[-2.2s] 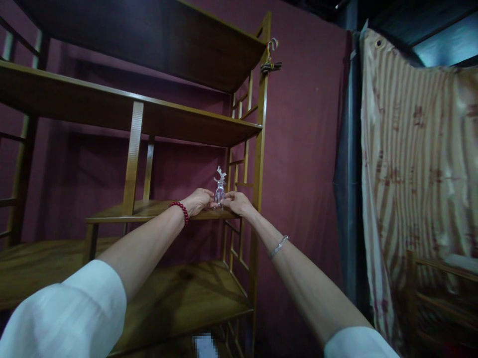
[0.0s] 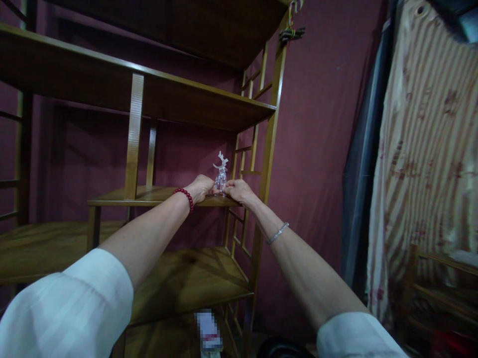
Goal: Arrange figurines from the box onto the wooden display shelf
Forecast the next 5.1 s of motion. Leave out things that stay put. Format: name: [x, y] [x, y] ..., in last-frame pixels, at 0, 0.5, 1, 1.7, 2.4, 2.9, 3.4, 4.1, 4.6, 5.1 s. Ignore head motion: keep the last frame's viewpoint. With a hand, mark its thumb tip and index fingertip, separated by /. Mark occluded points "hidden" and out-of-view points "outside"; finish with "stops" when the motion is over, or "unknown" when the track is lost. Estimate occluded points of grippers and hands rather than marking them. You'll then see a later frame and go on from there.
left hand: [217, 189]/[219, 183] [213, 185]/[214, 186] [207, 193]/[214, 192] [135, 281]/[149, 283] outside outside outside outside outside outside

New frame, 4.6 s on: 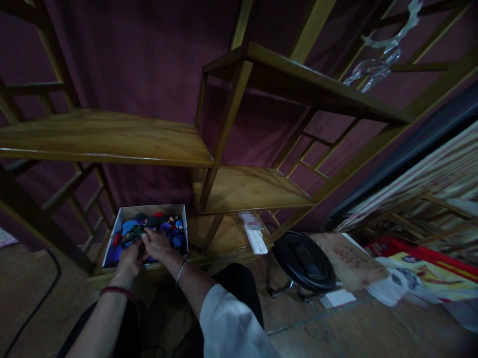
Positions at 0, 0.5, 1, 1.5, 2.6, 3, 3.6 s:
dark green figurine: [134, 235] [138, 234] [142, 231] [149, 232] [145, 231] [150, 227] [162, 229]
left hand: [143, 240]/[142, 240] [145, 242]/[143, 242] [150, 242]/[148, 240] [153, 244]/[151, 242] [157, 238]/[151, 238] [152, 237]/[150, 235] [158, 240]/[156, 236]
right hand: [144, 234]/[143, 232] [146, 245]/[141, 244] [148, 249]/[152, 236] [149, 249]/[160, 230] [150, 247]/[159, 227] [160, 238]/[161, 229] [158, 237]/[160, 229]

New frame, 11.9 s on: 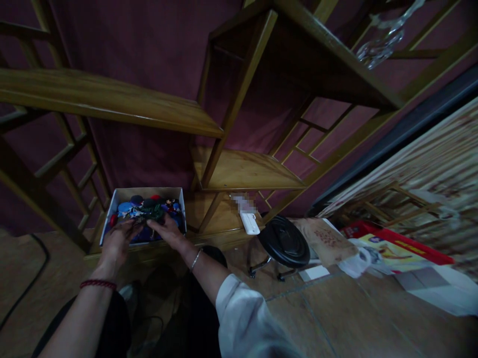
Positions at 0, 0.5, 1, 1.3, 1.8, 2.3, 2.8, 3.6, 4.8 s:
left hand: [132, 224]/[133, 221] [138, 223]/[139, 219] [145, 220]/[144, 216] [143, 217]/[143, 213] [135, 218]/[135, 214] [134, 215]/[140, 212] [142, 216]/[141, 215] [150, 212]/[146, 210] [145, 208]/[146, 205]
right hand: [148, 222]/[151, 213] [155, 214]/[156, 209] [153, 213]/[156, 203] [155, 208]/[153, 206] [153, 209]/[151, 209] [157, 208]/[154, 211] [159, 209]/[157, 210] stops

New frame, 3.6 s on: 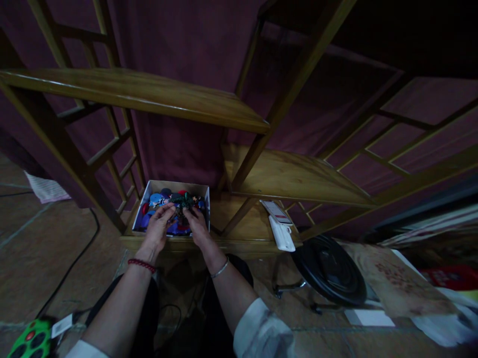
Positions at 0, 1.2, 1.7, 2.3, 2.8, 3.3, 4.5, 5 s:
right hand: [184, 208]/[182, 206] [186, 207]/[182, 209] [191, 209]/[189, 207] [183, 211]/[185, 202] [188, 208]/[191, 197] [187, 209]/[189, 198] [181, 210]/[182, 201] [191, 210]/[191, 199]

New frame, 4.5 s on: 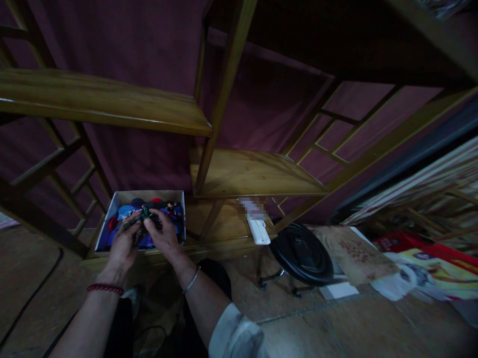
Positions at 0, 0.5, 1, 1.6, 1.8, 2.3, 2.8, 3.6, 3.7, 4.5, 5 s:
dark green figurine: [144, 217] [153, 215] [156, 216] [152, 227] [144, 225] [128, 223] [132, 219] [122, 217] [123, 218] [118, 215] [123, 210]
left hand: [143, 222]/[141, 215] [145, 221]/[145, 218] [149, 227]/[151, 220] [148, 236]/[147, 230] [141, 235]/[138, 228] [119, 227]/[121, 227] unknown
right hand: [147, 221]/[149, 210] [161, 218]/[160, 206] [161, 220]/[161, 208] [156, 234]/[158, 214] [152, 229]/[151, 213] [134, 225]/[140, 208] [139, 223]/[141, 209] [136, 217]/[134, 203] [136, 216]/[133, 202] [132, 218]/[134, 192] [134, 215]/[139, 188]

